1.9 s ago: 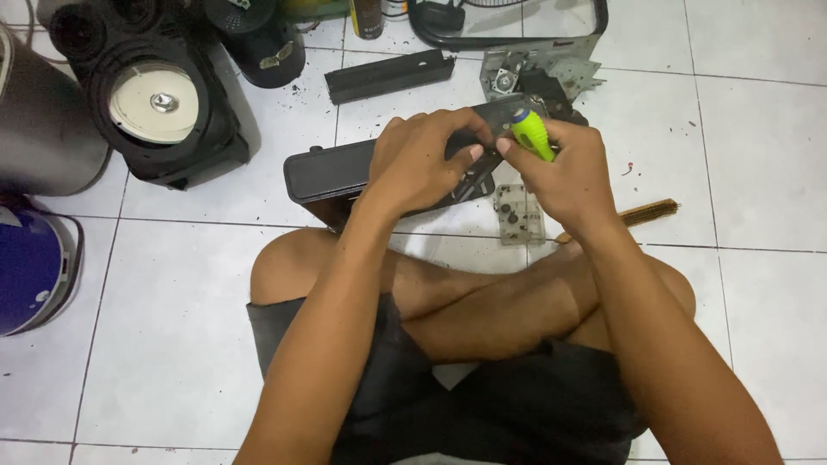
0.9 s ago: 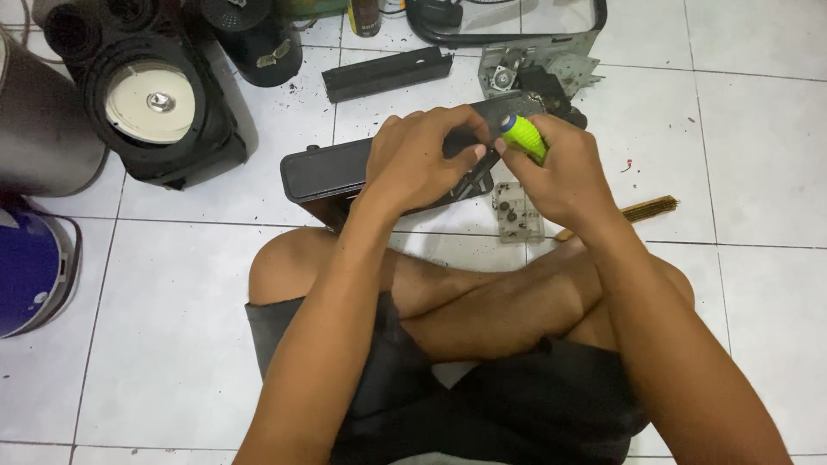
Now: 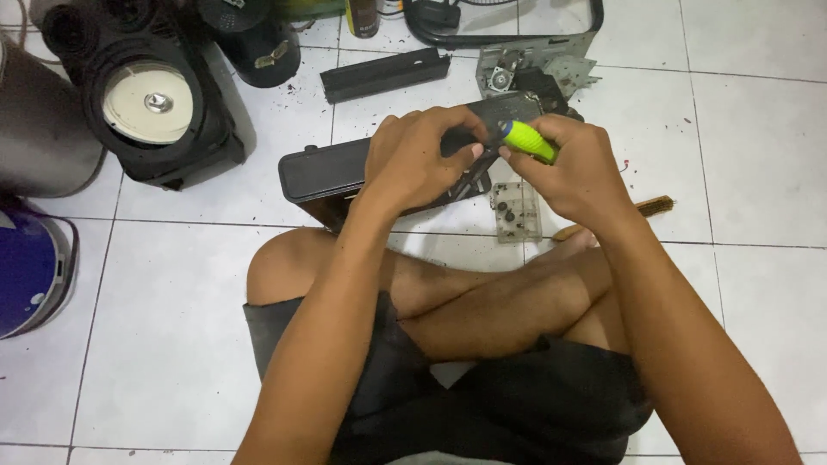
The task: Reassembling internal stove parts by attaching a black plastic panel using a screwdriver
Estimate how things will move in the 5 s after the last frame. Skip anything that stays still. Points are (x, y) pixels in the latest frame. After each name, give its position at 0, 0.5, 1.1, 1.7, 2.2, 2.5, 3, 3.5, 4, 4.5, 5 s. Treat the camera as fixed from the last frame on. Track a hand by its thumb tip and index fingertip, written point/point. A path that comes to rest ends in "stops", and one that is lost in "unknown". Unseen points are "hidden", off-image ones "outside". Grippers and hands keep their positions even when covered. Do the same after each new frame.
green-handled screwdriver: (530, 141) (532, 132) (528, 137) (502, 143) (499, 143) (507, 135) (503, 134) (493, 135) (503, 139) (508, 137) (514, 141)
left hand: (473, 155)/(478, 141) (479, 156)/(473, 145) (457, 135)/(457, 100) (466, 163)/(479, 126) (466, 168)/(478, 129) (473, 179)/(483, 119) (475, 175)/(483, 122) (477, 173)/(488, 126) (475, 178)/(487, 122) stops
right hand: (514, 152)/(518, 150) (513, 144)/(515, 141) (507, 153)/(515, 148) (506, 154)/(505, 147) (508, 152)/(515, 154) (509, 149)/(511, 145) (514, 152)/(517, 145) (512, 154)/(495, 136) (506, 153)/(498, 145) stops

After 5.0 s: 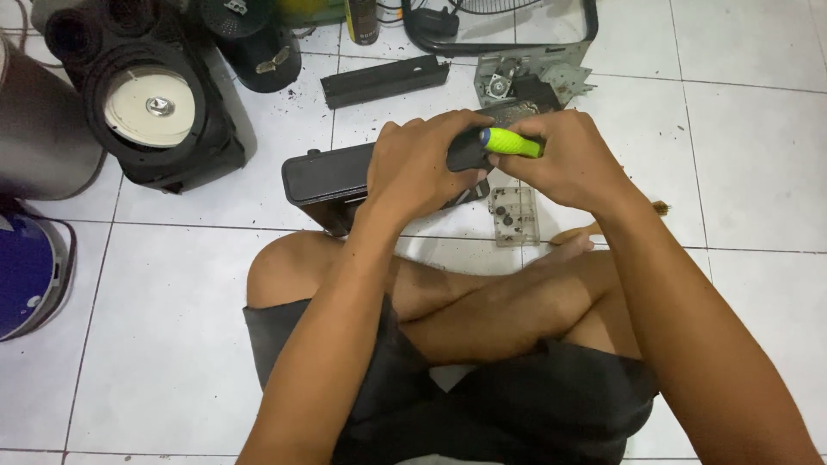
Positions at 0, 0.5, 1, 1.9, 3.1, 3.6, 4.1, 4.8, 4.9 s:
green-handled screwdriver: (513, 143) (511, 140) (510, 143) (514, 142) (629, 109) (593, 127) (588, 125) stops
black portable stove body: (412, 168) (412, 168) (413, 169) (412, 170) (429, 162) (443, 163) (438, 163) stops
left hand: (477, 180)/(484, 123) (476, 180)/(483, 126) (475, 180)/(484, 126) (477, 179)/(484, 125) (477, 194)/(487, 118) (487, 194)/(497, 115) (463, 200)/(462, 197) (462, 197)/(462, 203) (463, 197)/(462, 206)
right hand: (504, 162)/(501, 151) (501, 157)/(501, 148) (494, 160)/(498, 147) (503, 157)/(505, 147) (587, 116)/(589, 104) (566, 126)/(562, 123) (563, 122)/(560, 120) (561, 127)/(558, 125) (562, 129)/(558, 126)

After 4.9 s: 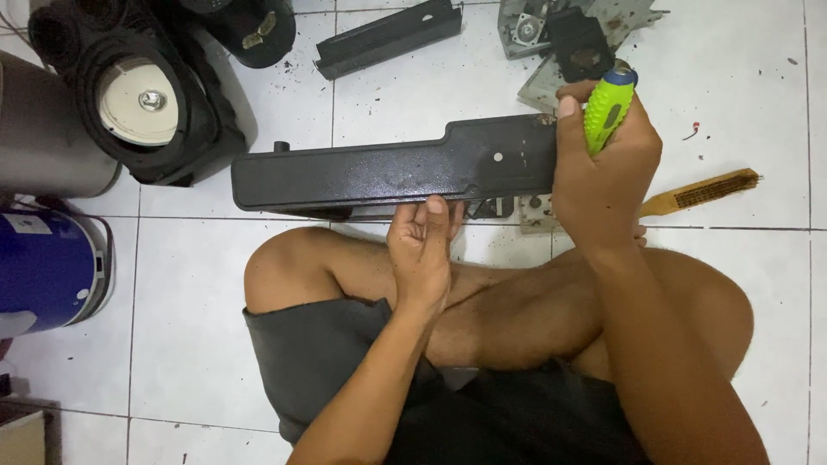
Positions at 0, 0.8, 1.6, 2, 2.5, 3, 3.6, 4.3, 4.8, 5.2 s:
green-handled screwdriver: (607, 112) (602, 119) (596, 118) (593, 119) (591, 119) (592, 121) (603, 112) (698, 87) (504, 197) (479, 206)
black portable stove body: (398, 173) (398, 177) (394, 176) (392, 178) (390, 179) (394, 180) (394, 182) (399, 177) (377, 189) (372, 185)
left hand: (437, 205)/(444, 211) (452, 209)/(450, 197) (444, 209)/(448, 203) (441, 207)/(446, 198) (441, 206)/(447, 206) (441, 203)/(446, 215) (441, 203)/(446, 221) (451, 198)/(459, 202) (443, 199)/(449, 215) (445, 198)/(453, 206)
right hand: (570, 109)/(564, 105) (566, 112)/(564, 110) (565, 114)/(560, 114) (563, 116)/(558, 113) (561, 115)/(558, 116) (562, 116)/(560, 118) (568, 114)/(562, 108) (619, 99)/(637, 88) (465, 216)/(477, 197) (464, 212)/(460, 213)

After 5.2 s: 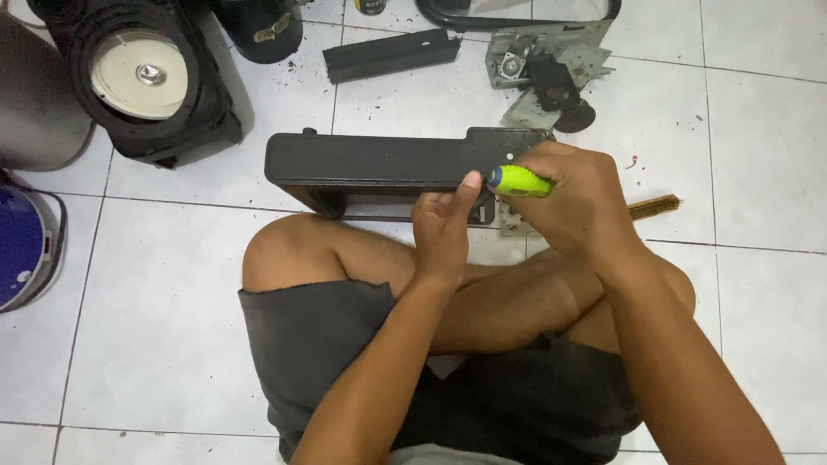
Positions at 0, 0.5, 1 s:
green-handled screwdriver: (522, 182) (521, 179) (505, 181)

